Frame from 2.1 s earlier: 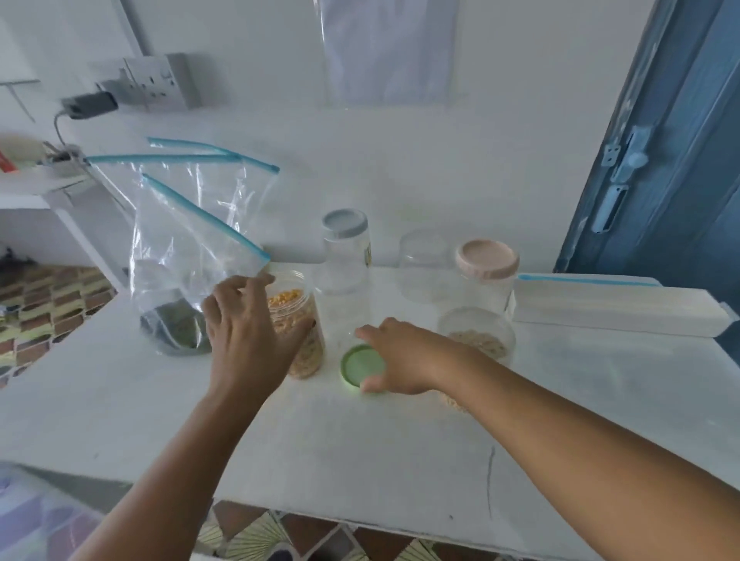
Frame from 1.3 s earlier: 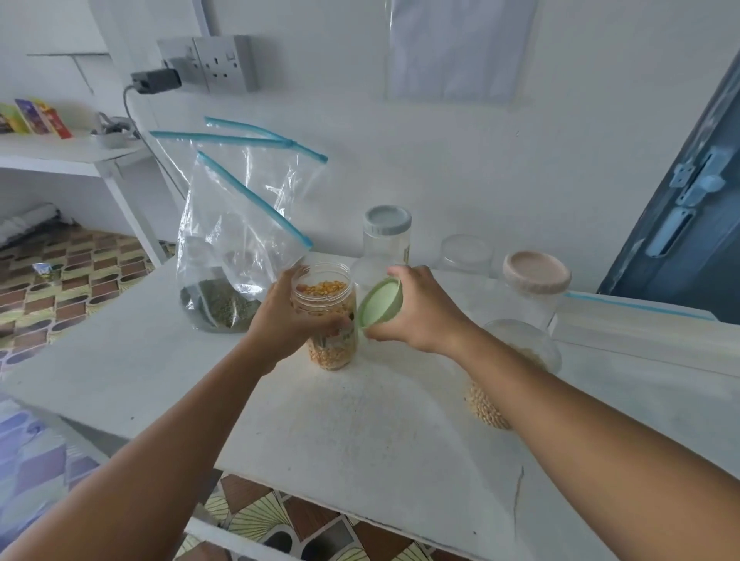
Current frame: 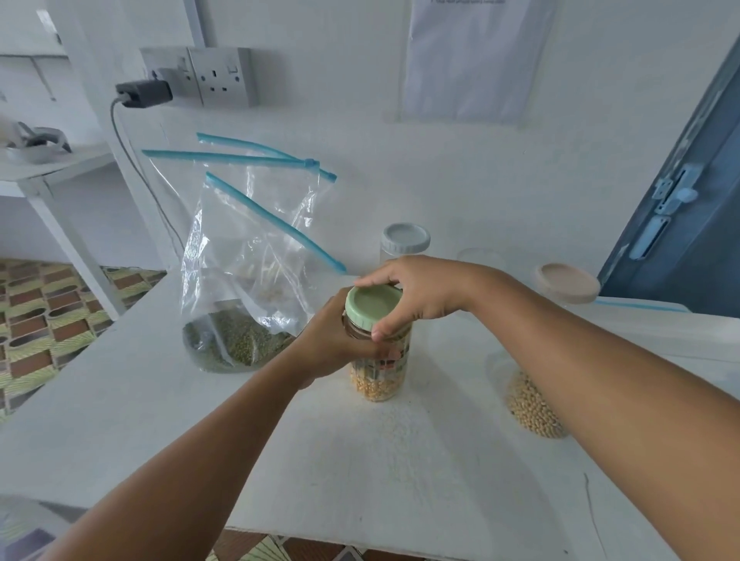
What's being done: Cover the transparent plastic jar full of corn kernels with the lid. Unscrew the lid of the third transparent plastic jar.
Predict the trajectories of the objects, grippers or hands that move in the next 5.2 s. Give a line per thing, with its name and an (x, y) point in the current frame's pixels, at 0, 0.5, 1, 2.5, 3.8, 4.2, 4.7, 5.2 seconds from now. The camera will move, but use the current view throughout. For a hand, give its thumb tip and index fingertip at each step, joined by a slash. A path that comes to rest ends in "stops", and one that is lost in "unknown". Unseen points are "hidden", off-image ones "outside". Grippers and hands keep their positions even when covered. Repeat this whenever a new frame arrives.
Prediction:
green jar lid: (373, 305) (374, 305) (374, 308) (378, 307) (386, 311) (398, 315) (439, 319) (477, 303)
clear jar of corn kernels: (378, 356) (379, 355) (379, 357) (381, 357) (386, 359) (397, 365) (437, 366) (471, 346)
wide empty jar with clear lid: (481, 260) (481, 260) (481, 260) (481, 260) (481, 260) (481, 260) (481, 260) (484, 278)
left hand: (391, 355)/(386, 300) (392, 356)/(376, 291) (391, 356)/(379, 294) (392, 359)/(383, 301) (399, 364)/(387, 302) (411, 370)/(404, 308) (453, 358)/(445, 272) (489, 339)/(479, 285)
right hand: (373, 335)/(353, 278) (375, 330)/(348, 279) (373, 336)/(351, 285) (364, 328)/(387, 262) (365, 337)/(402, 280) (374, 340)/(417, 284) (480, 288)/(487, 260) (494, 284)/(489, 261)

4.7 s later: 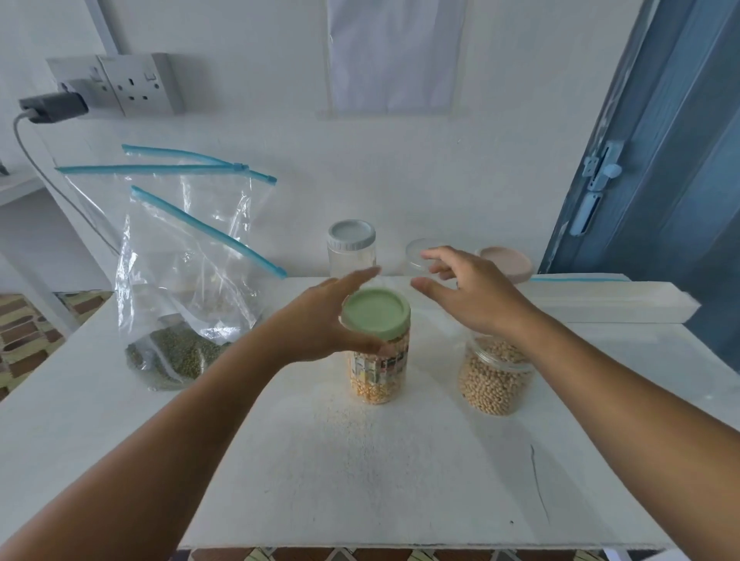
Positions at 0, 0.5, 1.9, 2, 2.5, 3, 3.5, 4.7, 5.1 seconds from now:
green jar lid: (376, 312) (416, 293) (422, 264) (420, 260) (422, 251) (423, 243) (424, 237) stops
clear jar of corn kernels: (377, 359) (417, 334) (422, 301) (421, 298) (411, 301) (422, 276) (425, 268) stops
wide empty jar with clear lid: (427, 268) (436, 265) (482, 201) (486, 196) (458, 266) (429, 334) (431, 321) (444, 344) (444, 344)
empty jar with pink lid: (504, 278) (504, 278) (504, 278) (504, 278) (504, 278) (504, 278) (504, 278) (497, 305) (492, 333)
clear jar of soybeans: (497, 370) (497, 370) (497, 370) (497, 370) (497, 370) (497, 370) (497, 370) (550, 367) (549, 362)
left hand: (389, 349)/(380, 266) (429, 326)/(419, 275) (430, 295)/(425, 251) (428, 293)/(424, 249) (392, 264)/(397, 255) (423, 274)/(428, 233) (425, 266)/(427, 228) (514, 304)/(500, 270) (511, 334)/(496, 295)
right hand: (413, 278)/(422, 250) (436, 272)/(432, 250) (462, 195)/(474, 161) (466, 192)/(478, 158) (443, 274)/(441, 228) (414, 331)/(408, 303) (417, 329)/(410, 296) (532, 375)/(530, 317) (531, 368)/(534, 312)

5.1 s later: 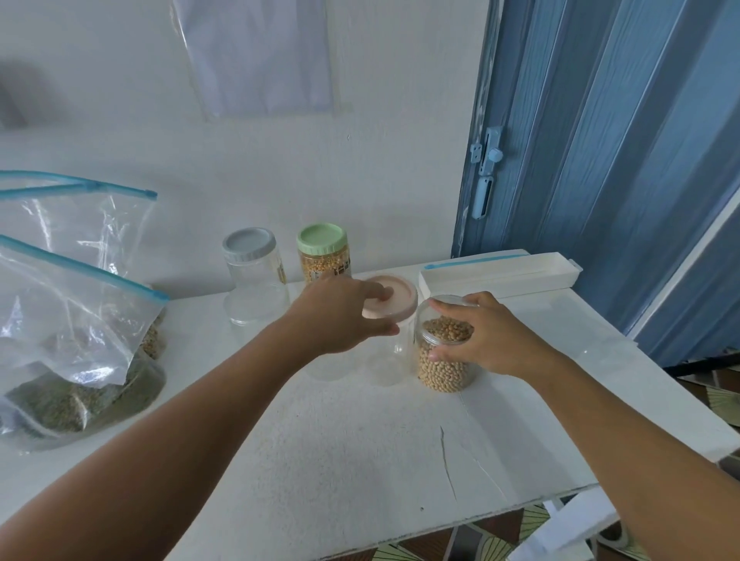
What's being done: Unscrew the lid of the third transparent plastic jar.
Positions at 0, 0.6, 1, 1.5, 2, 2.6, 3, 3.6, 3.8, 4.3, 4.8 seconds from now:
wide empty jar with clear lid: (332, 360) (332, 360) (332, 360) (332, 360) (332, 360) (320, 326) (330, 329) (325, 331) (324, 332) (325, 344) (325, 344)
empty jar with pink lid: (387, 327) (386, 342) (379, 312) (398, 271) (396, 263) stops
clear jar of soybeans: (445, 346) (438, 337) (435, 337) (426, 339) (409, 327) (402, 324) (398, 321) (401, 312) stops
left hand: (400, 327)/(390, 289) (392, 350)/(385, 306) (390, 310)/(378, 275) (414, 265)/(397, 246) (405, 259)/(397, 235) (336, 329)/(330, 295) (340, 327)/(329, 283) (256, 327)/(257, 304) (258, 331)/(258, 305) (234, 275)/(214, 249) (267, 255)/(250, 235)
right hand: (429, 355)/(430, 300) (418, 344)/(421, 291) (424, 346)/(422, 291) (418, 353)/(410, 295) (396, 338)/(393, 284) (391, 333)/(387, 281) (381, 327)/(386, 274) (311, 328)/(302, 300) (309, 329)/(302, 301) (257, 308)/(255, 279) (248, 324)/(248, 304)

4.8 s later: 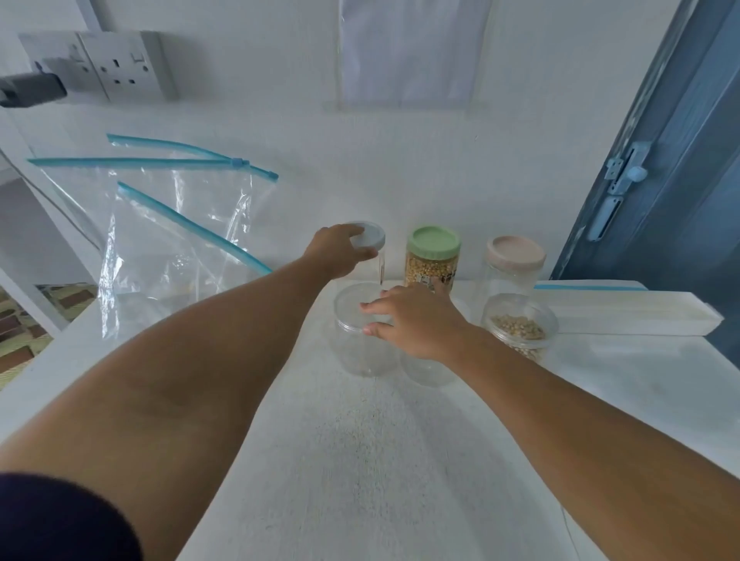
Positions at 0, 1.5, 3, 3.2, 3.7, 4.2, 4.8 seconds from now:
tall empty clear jar: (364, 268) (319, 345) (331, 357) stops
grey jar lid: (363, 236) (311, 300) (322, 311) stops
left hand: (379, 252)/(361, 229) (344, 342)/(277, 268) (351, 356)/(329, 288) (351, 357)/(334, 289) (346, 360)/(322, 282) (346, 354)/(329, 292) (345, 358)/(332, 296)
right hand: (363, 322)/(359, 300) (307, 319)/(330, 279) (301, 335)/(322, 289) (310, 337)/(318, 279) (312, 328)/(330, 273) (302, 322)/(338, 278) (307, 335)/(319, 267)

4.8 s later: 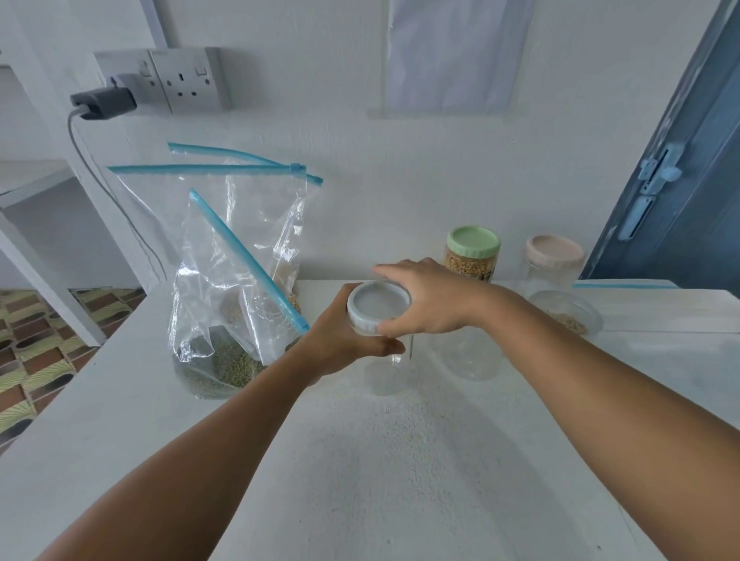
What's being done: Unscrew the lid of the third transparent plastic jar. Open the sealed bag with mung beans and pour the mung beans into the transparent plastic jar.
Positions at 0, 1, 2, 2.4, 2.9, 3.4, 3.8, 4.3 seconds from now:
tall empty clear jar: (384, 350) (383, 341) (374, 340) (374, 341) (367, 355) stops
grey jar lid: (378, 305) (400, 254) (437, 413) (438, 412) (425, 413) stops
left hand: (399, 350)/(385, 292) (403, 349)/(378, 290) (395, 348)/(368, 292) (399, 351)/(369, 294) (326, 311)/(342, 244) (300, 308)/(307, 298) (283, 261)/(289, 255) (267, 253)/(274, 249)
right hand: (370, 327)/(373, 265) (390, 295)/(396, 223) (431, 448)/(451, 387) (432, 447)/(451, 379) (350, 315)/(352, 293) (294, 316)/(299, 305) (286, 269)/(291, 258) (286, 272)/(294, 255)

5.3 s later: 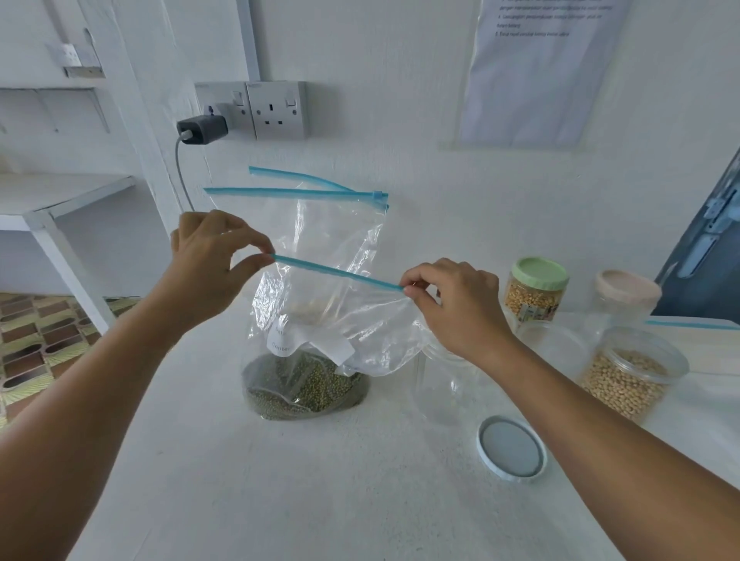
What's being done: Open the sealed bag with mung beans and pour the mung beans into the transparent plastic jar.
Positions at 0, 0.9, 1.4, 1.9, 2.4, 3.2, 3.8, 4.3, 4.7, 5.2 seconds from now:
zip bag of mung beans: (318, 341) (318, 345) (330, 347) (328, 350) (325, 361) (341, 378) (335, 395) (338, 403) (339, 405) (344, 405)
left hand: (270, 258)/(267, 250) (272, 263)/(269, 243) (333, 271)/(330, 292) (333, 279)/(328, 291) (301, 293)/(309, 294) (302, 209)/(301, 210) (316, 290)/(327, 299) (287, 298)/(324, 300) (289, 297)/(323, 295) (354, 305)/(376, 293)
right hand: (409, 283)/(401, 282) (343, 283)/(333, 277) (341, 279)/(344, 270) (344, 292)/(344, 289) (356, 312)/(339, 321) (361, 239)/(341, 228) (382, 282)/(355, 292) (418, 306)/(387, 322) (428, 314)/(388, 327) (351, 247)/(350, 292)

